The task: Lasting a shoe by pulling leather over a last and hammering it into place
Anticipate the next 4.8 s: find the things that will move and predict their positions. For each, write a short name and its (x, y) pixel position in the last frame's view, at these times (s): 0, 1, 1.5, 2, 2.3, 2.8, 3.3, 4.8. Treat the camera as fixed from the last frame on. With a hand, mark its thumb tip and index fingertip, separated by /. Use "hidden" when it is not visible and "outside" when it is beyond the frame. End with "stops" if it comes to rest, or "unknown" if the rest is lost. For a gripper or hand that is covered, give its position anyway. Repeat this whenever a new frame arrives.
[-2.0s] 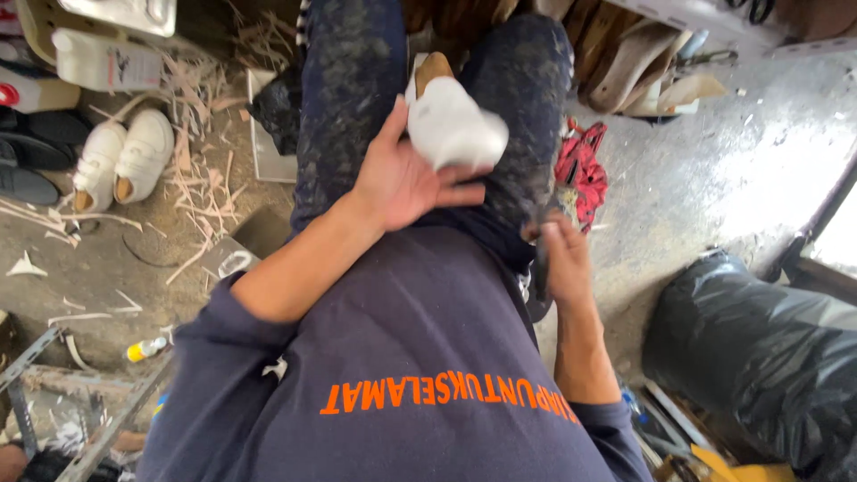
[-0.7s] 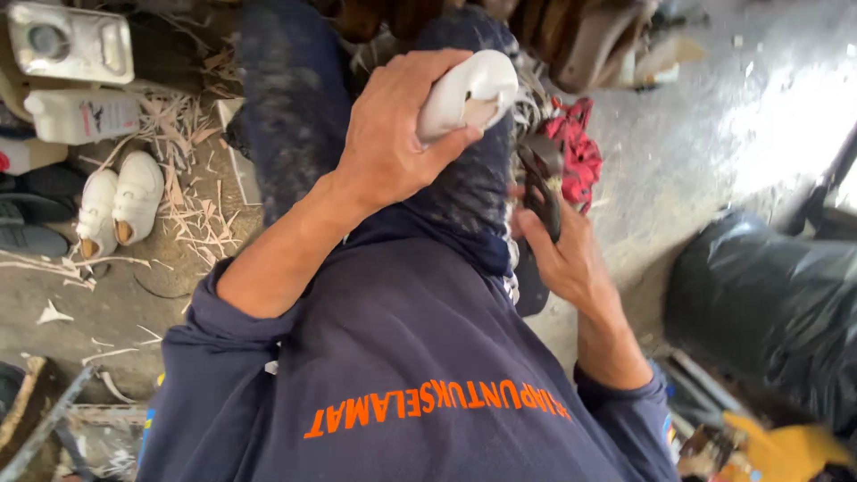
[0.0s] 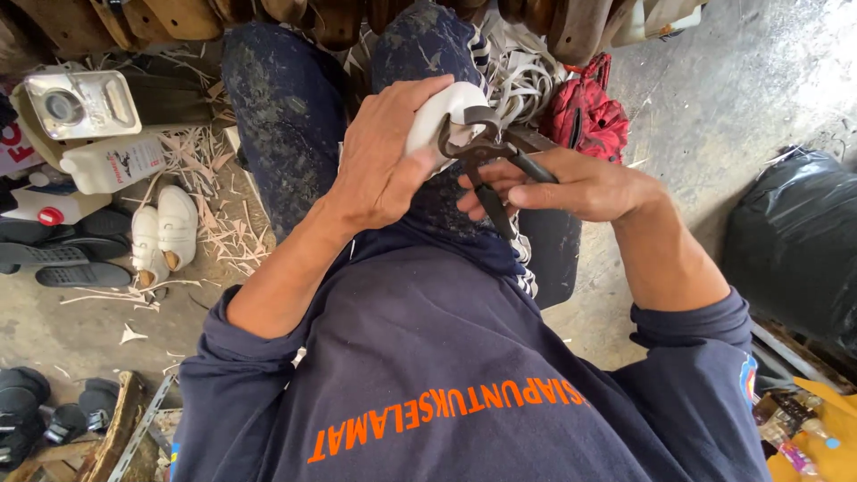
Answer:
white shoe on wooden last: (435, 123) (426, 138) (428, 156) (430, 160) (433, 169) (418, 158) (421, 168) (404, 154)
metal lasting pincers: (493, 154) (500, 214) (493, 208) (507, 214) (517, 235) (485, 218) (510, 242) (474, 212)
left hand: (433, 155)/(447, 83) (426, 161)/(426, 95) (442, 186)/(443, 117) (448, 188)/(447, 129) (451, 193)/(450, 136) (436, 186)/(444, 133) (449, 188)/(467, 158) (423, 179)/(382, 103)
right hand: (513, 203)/(467, 184) (494, 247)/(477, 227) (512, 248)/(474, 223) (515, 249)/(494, 223) (527, 270)/(497, 262) (485, 247)/(472, 239) (514, 272)/(490, 264) (473, 246)/(476, 260)

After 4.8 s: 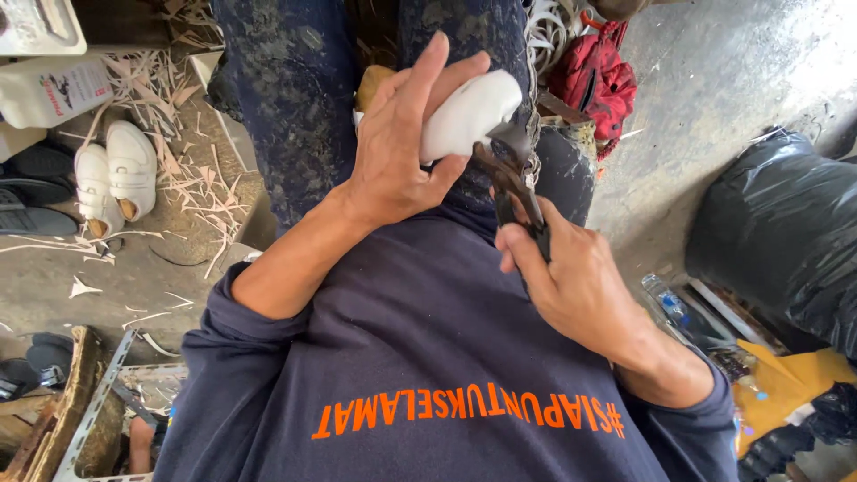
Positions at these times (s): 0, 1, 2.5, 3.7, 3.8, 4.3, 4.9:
white shoe on wooden last: (453, 118) (462, 111) (436, 126) (470, 97) (471, 103) (472, 143) (466, 107)
metal lasting pincers: (514, 187) (531, 188) (490, 183) (511, 144) (506, 156) (511, 191) (508, 143)
left hand: (468, 149)/(436, 51) (469, 138)/(484, 78) (464, 143)/(472, 87) (468, 105)/(482, 49) (468, 108)/(482, 55) (501, 158)/(507, 102) (468, 108)/(482, 58)
right hand: (512, 226)/(510, 239) (527, 229)/(526, 244) (493, 205)/(495, 182) (526, 177)/(527, 161) (519, 182)/(520, 159) (520, 207)/(528, 190) (524, 173)/(511, 151)

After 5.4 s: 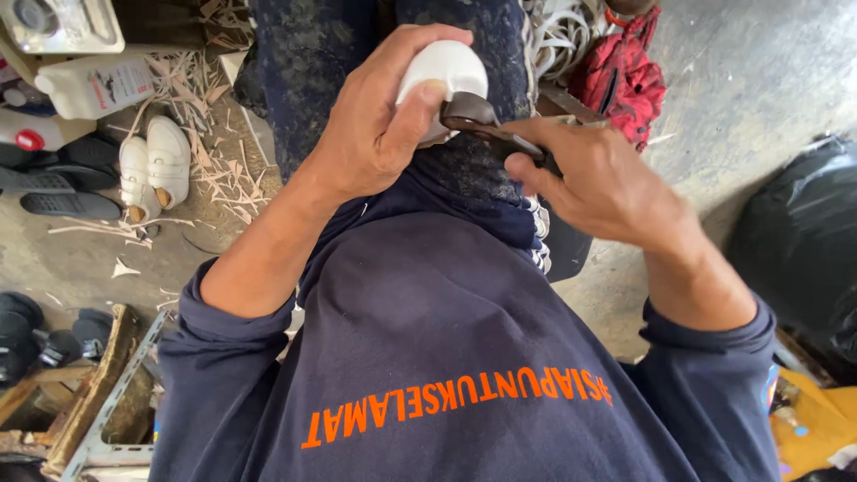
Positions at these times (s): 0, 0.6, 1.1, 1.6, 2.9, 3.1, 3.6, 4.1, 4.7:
white shoe on wooden last: (439, 83) (440, 130) (435, 112) (434, 111) (424, 82) (389, 65) (391, 51) (393, 51) (390, 44)
metal lasting pincers: (493, 131) (493, 178) (496, 221) stops
cobbler's hammer: hidden hidden hidden (659, 59) (667, 54) (585, 62) (484, 80) (485, 79) (474, 67)
left hand: (435, 81)/(463, 37) (459, 138)/(479, 87) (475, 130)/(478, 78) (488, 124)/(453, 25) (450, 87)/outside (402, 28)/outside (404, 30)/outside (400, 29)/outside (394, 28)/outside
right hand: (511, 164)/(502, 132) (492, 198)/(491, 188) (621, 57)/outside (619, 69)/(620, 65) (605, 87)/(602, 78) (549, 97)/(531, 113) (446, 98)/(461, 68) (452, 91)/(461, 75) (442, 84)/(452, 69)

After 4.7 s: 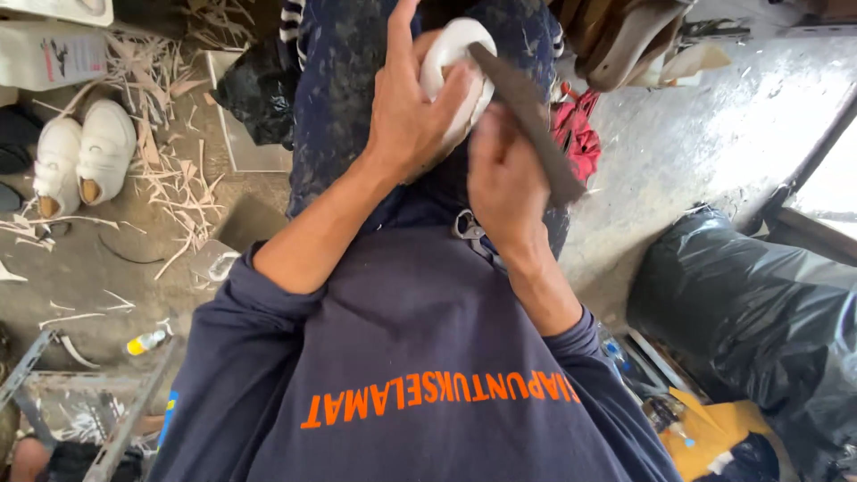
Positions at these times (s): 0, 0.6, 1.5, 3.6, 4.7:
white shoe on wooden last: (455, 83) (456, 117) (457, 122) (466, 176) (494, 124)
metal lasting pincers: (475, 238) (475, 238) (475, 238) (475, 238) (514, 174)
cobbler's hammer: (522, 114) (618, 145) (626, 202) hidden hidden
left hand: (464, 71)/outside (512, 156)/(499, 58) (499, 158)/(493, 62) (492, 229)/(471, 177) (505, 149)/(516, 88)
right hand: (495, 123)/(500, 113) (585, 148)/(578, 144) (563, 173)/(563, 182) outside/(661, 5) (547, 205)/(518, 184)

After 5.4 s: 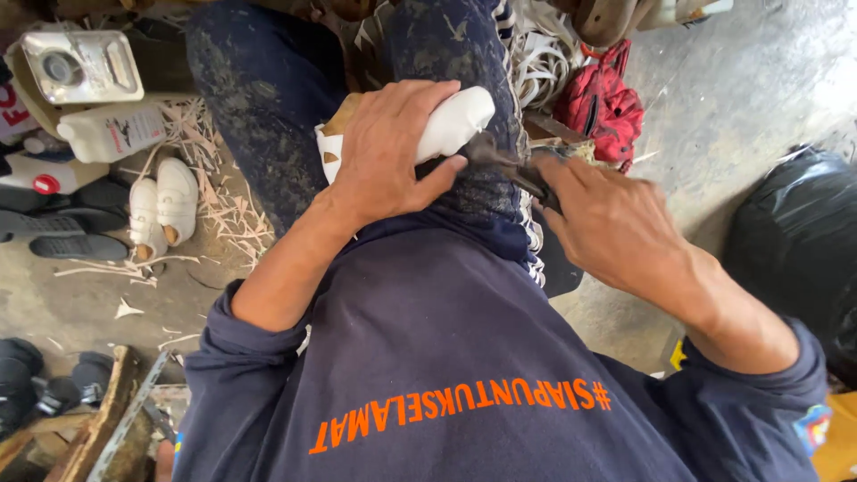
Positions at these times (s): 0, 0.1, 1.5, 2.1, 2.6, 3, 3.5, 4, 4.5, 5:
white shoe on wooden last: (418, 130) (415, 133) (414, 123) (417, 122) (413, 107) (405, 97) (392, 127) (411, 117) (437, 97) (443, 97)
metal lasting pincers: (514, 171) (516, 179) (491, 167) (497, 162) (480, 155) (471, 143) (483, 176) (481, 169) (484, 133) (484, 144)
left hand: (462, 158)/(457, 86) (467, 160)/(454, 90) (444, 142)/(458, 96) (444, 141)/(453, 82) (440, 129)/(439, 59) (434, 120)/(431, 47) (445, 161)/(448, 79) (451, 113)/(450, 75) (433, 84)/(448, 46) (441, 95)/(456, 57)
right hand: (553, 195)/(550, 155) (538, 208)/(542, 171) (495, 192)/(489, 167) (492, 207)/(476, 198) (482, 192)/(481, 217) (473, 175)/(481, 154) (484, 195)/(488, 191) (483, 193)/(491, 181) (500, 159)/(490, 148) (497, 171)/(504, 149)

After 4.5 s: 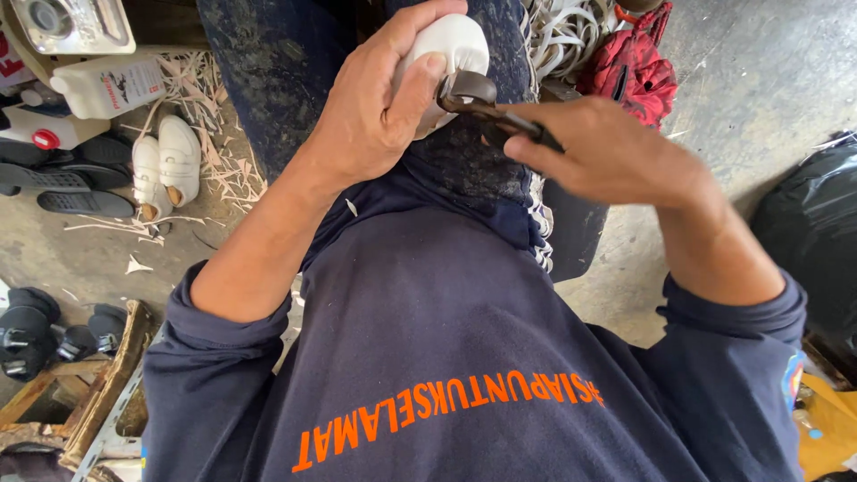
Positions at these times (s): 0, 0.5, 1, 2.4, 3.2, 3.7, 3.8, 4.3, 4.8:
white shoe on wooden last: (439, 70) (447, 70) (421, 103) (394, 120) (384, 114) (387, 113) (389, 117) (393, 116) (419, 93)
metal lasting pincers: (493, 112) (492, 122) (490, 156) (478, 207) stops
cobbler's hammer: hidden hidden hidden hidden (577, 123) (597, 44) (659, 29) (646, 84) (612, 80)
left hand: (435, 55)/(455, 9) (444, 69)/(465, 22) (459, 109)/(471, 62) (476, 127)/(457, 54) (488, 106)/(438, 17) (488, 111)/(439, 25) (484, 113)/(437, 31) (482, 111)/(436, 25) (472, 55)/outside
right hand: (510, 141)/(500, 128) (506, 153)/(516, 129) (513, 176)/(522, 159) outside (537, 145)/(559, 89) (543, 99)/(561, 73) (566, 83)/(572, 117) (574, 110)/(575, 168) (550, 117)/(546, 101)

